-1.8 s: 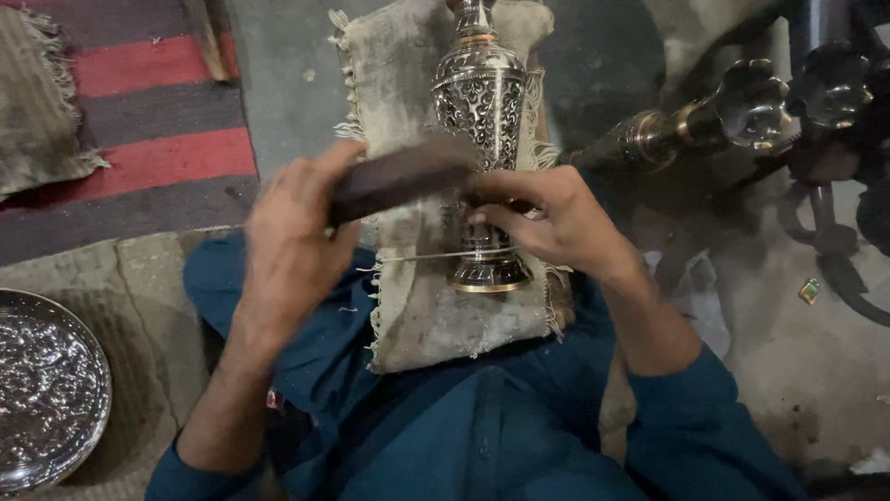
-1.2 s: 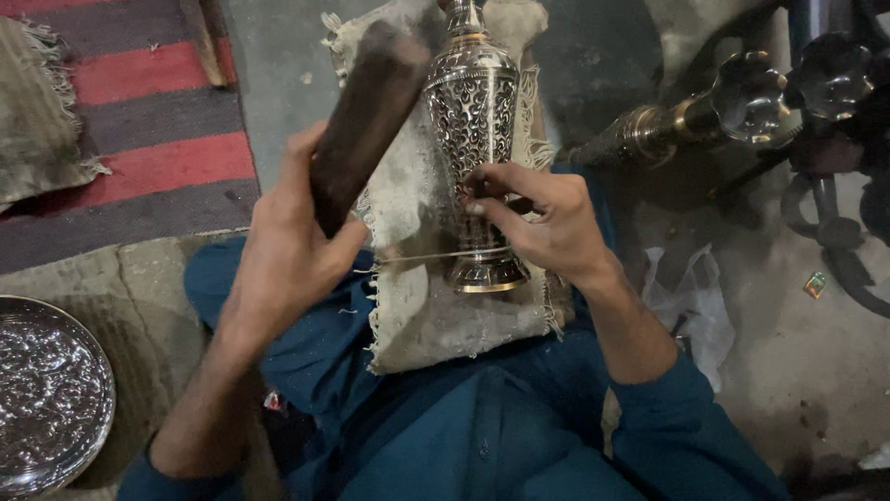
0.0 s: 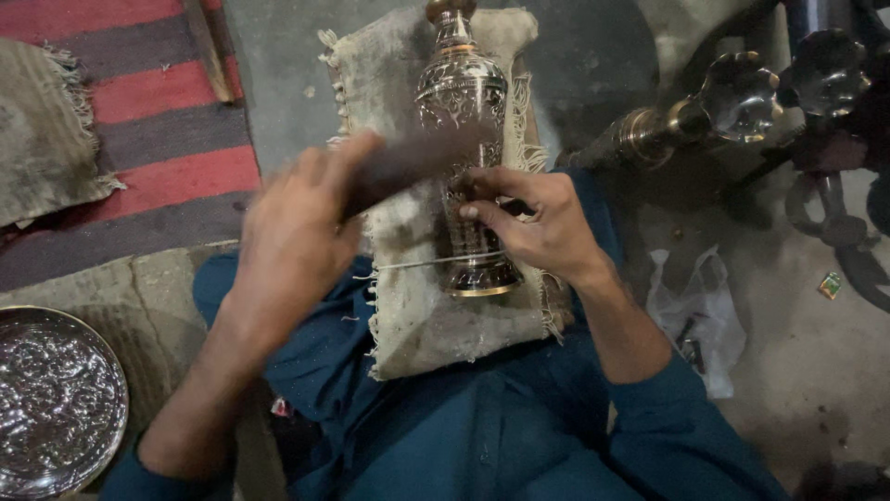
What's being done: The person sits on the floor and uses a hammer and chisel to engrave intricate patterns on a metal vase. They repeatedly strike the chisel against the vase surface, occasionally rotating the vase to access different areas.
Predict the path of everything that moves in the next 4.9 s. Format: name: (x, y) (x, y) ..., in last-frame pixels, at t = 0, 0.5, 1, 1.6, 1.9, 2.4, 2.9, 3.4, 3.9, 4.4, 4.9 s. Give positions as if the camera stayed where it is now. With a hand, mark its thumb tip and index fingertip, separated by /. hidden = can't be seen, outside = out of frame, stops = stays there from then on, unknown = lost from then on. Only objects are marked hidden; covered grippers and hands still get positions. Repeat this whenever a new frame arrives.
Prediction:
dark wooden mallet stick: (382, 174) (375, 171) (366, 170) (376, 176) (384, 178) (396, 168) (387, 183) (395, 173) (342, 178) (397, 197) (406, 155)
small metal chisel: (467, 193) (473, 194) (491, 199) (499, 194) (495, 197) (493, 198) (496, 202) (503, 198) (525, 190) (531, 208) (531, 193)
left hand: (349, 217)/(367, 134) (364, 221)/(362, 138) (385, 225)/(363, 172) (378, 228)/(373, 143) (384, 235)/(392, 147) (385, 210)/(394, 130) (371, 184)/(408, 133) (390, 219)/(405, 139) (441, 224)/(415, 162) (402, 194)/(443, 156) (432, 215)/(430, 125)
right hand: (471, 211)/(463, 187) (478, 211)/(467, 185) (498, 213)/(489, 184) (497, 211)/(488, 185) (497, 214)/(489, 188) (498, 211)/(490, 185) (500, 212)/(489, 189) (505, 215)/(496, 201) (522, 206)/(511, 185) (531, 211)/(521, 195) (530, 208)/(523, 188)

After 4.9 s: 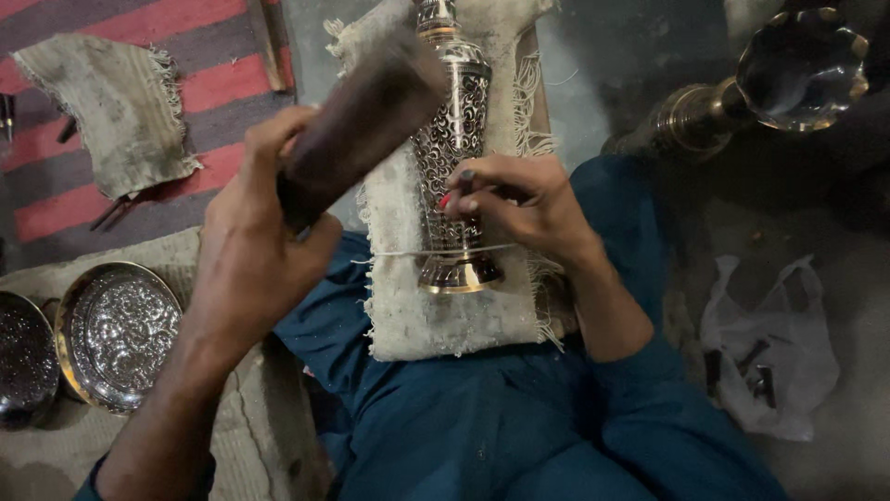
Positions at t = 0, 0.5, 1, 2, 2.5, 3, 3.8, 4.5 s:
dark wooden mallet stick: (345, 145) (352, 175) (351, 165) (328, 184) (327, 248) (327, 248) (336, 230) (339, 169)
small metal chisel: (466, 188) (463, 190) (467, 191) (529, 143) (563, 180) (507, 208) (419, 191) (431, 197)
engraved metal vase: (449, 135) (449, 135) (449, 135) (449, 135) (420, 122) (399, 137) (396, 116) (396, 116)
left hand: (320, 211)/(299, 118) (320, 190)/(334, 143) (321, 174)/(340, 117) (309, 229)/(302, 162) (457, 320)/(466, 291) (426, 297)/(408, 299) (317, 269)/(312, 228) (280, 183)/(305, 128)
right hand: (465, 204)/(455, 182) (462, 201)/(455, 190) (468, 201)/(457, 194) (520, 152)/(517, 136) (558, 179)/(561, 164) (511, 210)/(513, 187) (421, 205)/(408, 177) (430, 213)/(420, 195)

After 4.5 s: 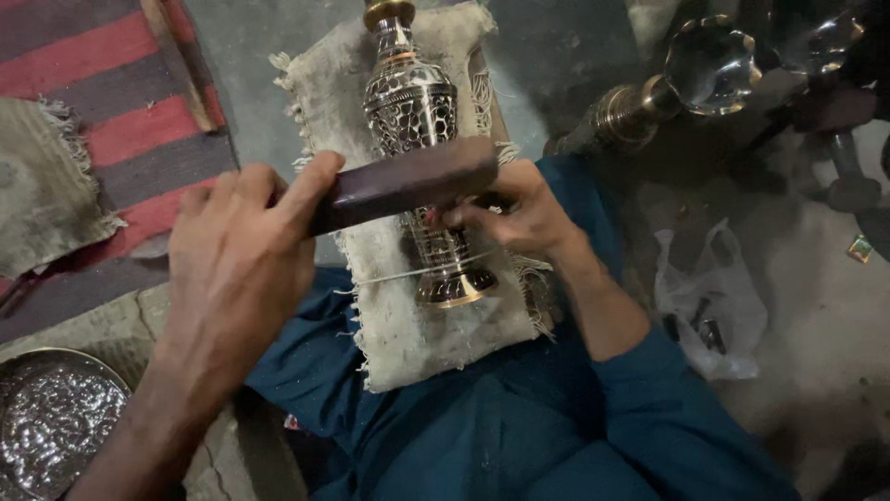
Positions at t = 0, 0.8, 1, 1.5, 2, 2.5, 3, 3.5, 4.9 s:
dark wooden mallet stick: (350, 196) (358, 177) (356, 176) (351, 187) (312, 227) (319, 296) stops
small metal chisel: (451, 209) (447, 206) (449, 203) (452, 205) (491, 171) (490, 168) (483, 188) (433, 200) (433, 227)
engraved metal vase: (417, 139) (417, 139) (417, 139) (417, 139) (417, 139) (409, 158) (412, 161) (425, 148) (425, 148)
left hand: (306, 217)/(333, 159) (319, 201)/(330, 146) (315, 192)/(331, 147) (306, 191)/(335, 146) (306, 281)/(289, 224) (497, 328)/(513, 303) (457, 315)/(459, 315) (195, 380)/(187, 376) (259, 481)/(296, 442)
right hand: (451, 224)/(441, 208) (450, 223)/(442, 202) (451, 220)/(444, 203) (453, 219)/(443, 202) (488, 180)/(482, 167) (487, 176)/(486, 154) (478, 200)/(472, 177) (429, 202)/(425, 185) (426, 232)/(426, 229)

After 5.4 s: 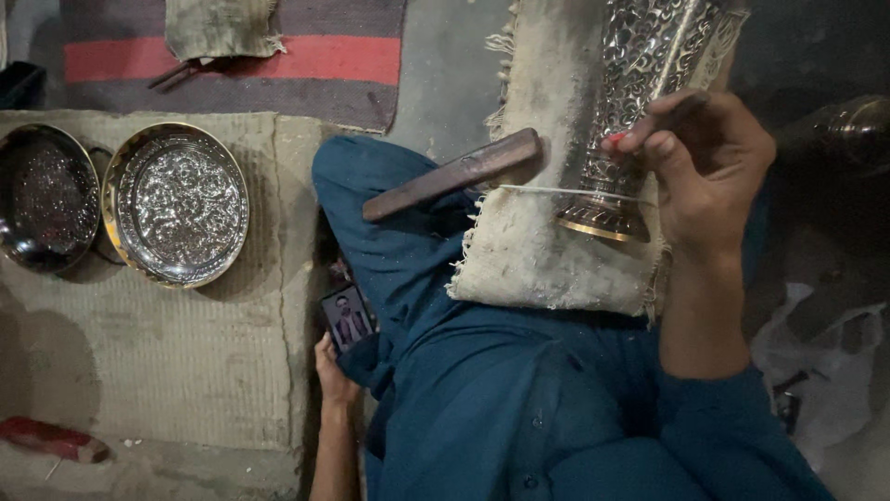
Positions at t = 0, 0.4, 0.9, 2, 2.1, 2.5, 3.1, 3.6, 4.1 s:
dark wooden mallet stick: (452, 175) (452, 175) (452, 175) (471, 152) (471, 136) (490, 74) (499, 48) (500, 69) (507, 72)
small metal chisel: (665, 122) (679, 126) (694, 126) (601, 76) (591, 73) (575, 72) (580, 71) (581, 78) (586, 77)
left hand: (323, 313)/(356, 290) (325, 311)/(362, 291) (385, 314)/(352, 295) (449, 168)/(451, 128) (450, 164)/(449, 119) (448, 127)/(449, 20) (444, 82)/outside (446, 72)/outside (441, 76)/outside
right hand: (656, 127)/(656, 113) (671, 130)/(669, 118) (686, 122)/(686, 120) (586, 97)/(596, 60) (576, 91)/(585, 56) (574, 89)/(573, 51) (577, 87)/(579, 48) (583, 87)/(579, 52) (581, 86)/(581, 61)

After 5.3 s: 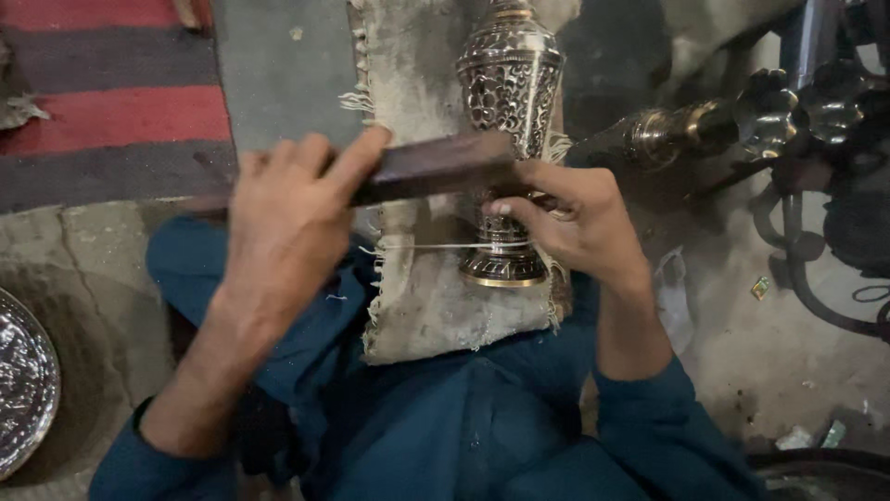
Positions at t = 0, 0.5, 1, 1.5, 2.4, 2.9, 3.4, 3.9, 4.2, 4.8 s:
dark wooden mallet stick: (382, 174) (400, 134) (420, 146) (404, 154) (380, 141) (447, 158) (461, 138) (459, 149) (447, 154) (450, 142)
small metal chisel: (501, 196) (511, 183) (508, 182) (511, 186) (535, 179) (533, 191) (535, 184) (538, 185) (541, 188) (548, 185)
left hand: (347, 176)/(381, 133) (379, 201)/(366, 107) (385, 197)/(397, 108) (373, 181)/(400, 106) (420, 185)/(373, 91) (407, 176)/(443, 103) (422, 200)/(439, 96) (409, 175)/(440, 96) (401, 154)/(442, 112) (409, 158)/(462, 89)
right hand: (502, 207)/(497, 176) (509, 194)/(506, 165) (510, 198)/(507, 167) (511, 197)/(508, 171) (531, 196)/(526, 163) (535, 204)/(531, 175) (534, 200)/(534, 173) (537, 198)/(536, 170) (537, 198)/(534, 172) (539, 200)/(537, 164)

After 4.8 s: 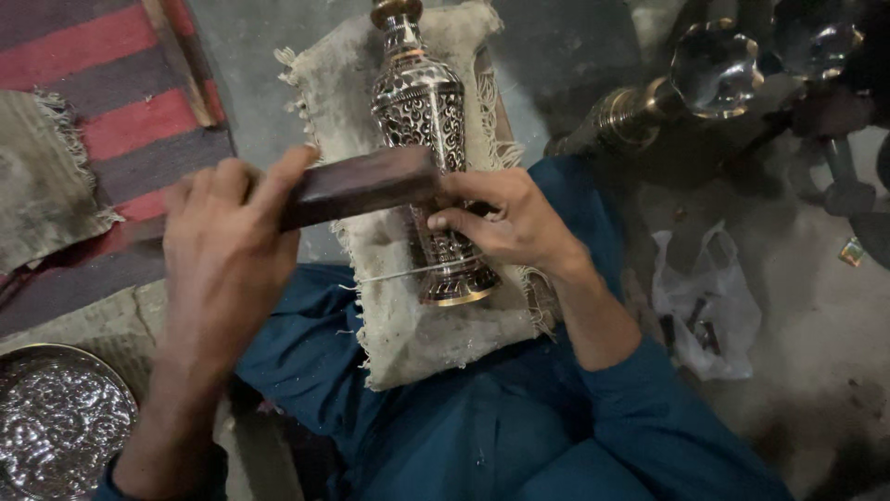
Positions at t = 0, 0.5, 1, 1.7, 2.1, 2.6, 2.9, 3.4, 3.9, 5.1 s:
dark wooden mallet stick: (317, 195) (337, 180) (342, 197) (338, 191) (351, 182) (356, 183) (331, 191) (318, 279) (318, 279) (280, 197)
small metal chisel: (439, 206) (457, 196) (465, 202) (464, 198) (463, 196) (463, 200) (481, 188) (539, 173) (516, 193) (407, 212)
engraved metal vase: (426, 139) (426, 139) (426, 139) (426, 139) (426, 139) (426, 139) (426, 139) (426, 139) (420, 149) (404, 152)
left hand: (295, 214)/(307, 150) (351, 237)/(324, 183) (304, 209)/(336, 156) (311, 194)/(322, 157) (320, 205)/(333, 147) (325, 185)/(355, 144) (297, 236)/(314, 170) (429, 297)/(436, 265) (474, 305)/(478, 305) (287, 249)/(243, 164)
right hand: (436, 222)/(421, 191) (460, 211)/(446, 184) (467, 215)/(455, 196) (462, 214)/(450, 189) (466, 212)/(457, 189) (462, 213)/(452, 197) (477, 198)/(468, 187) (537, 174)/(536, 156) (511, 196)/(511, 176) (418, 224)/(399, 195)

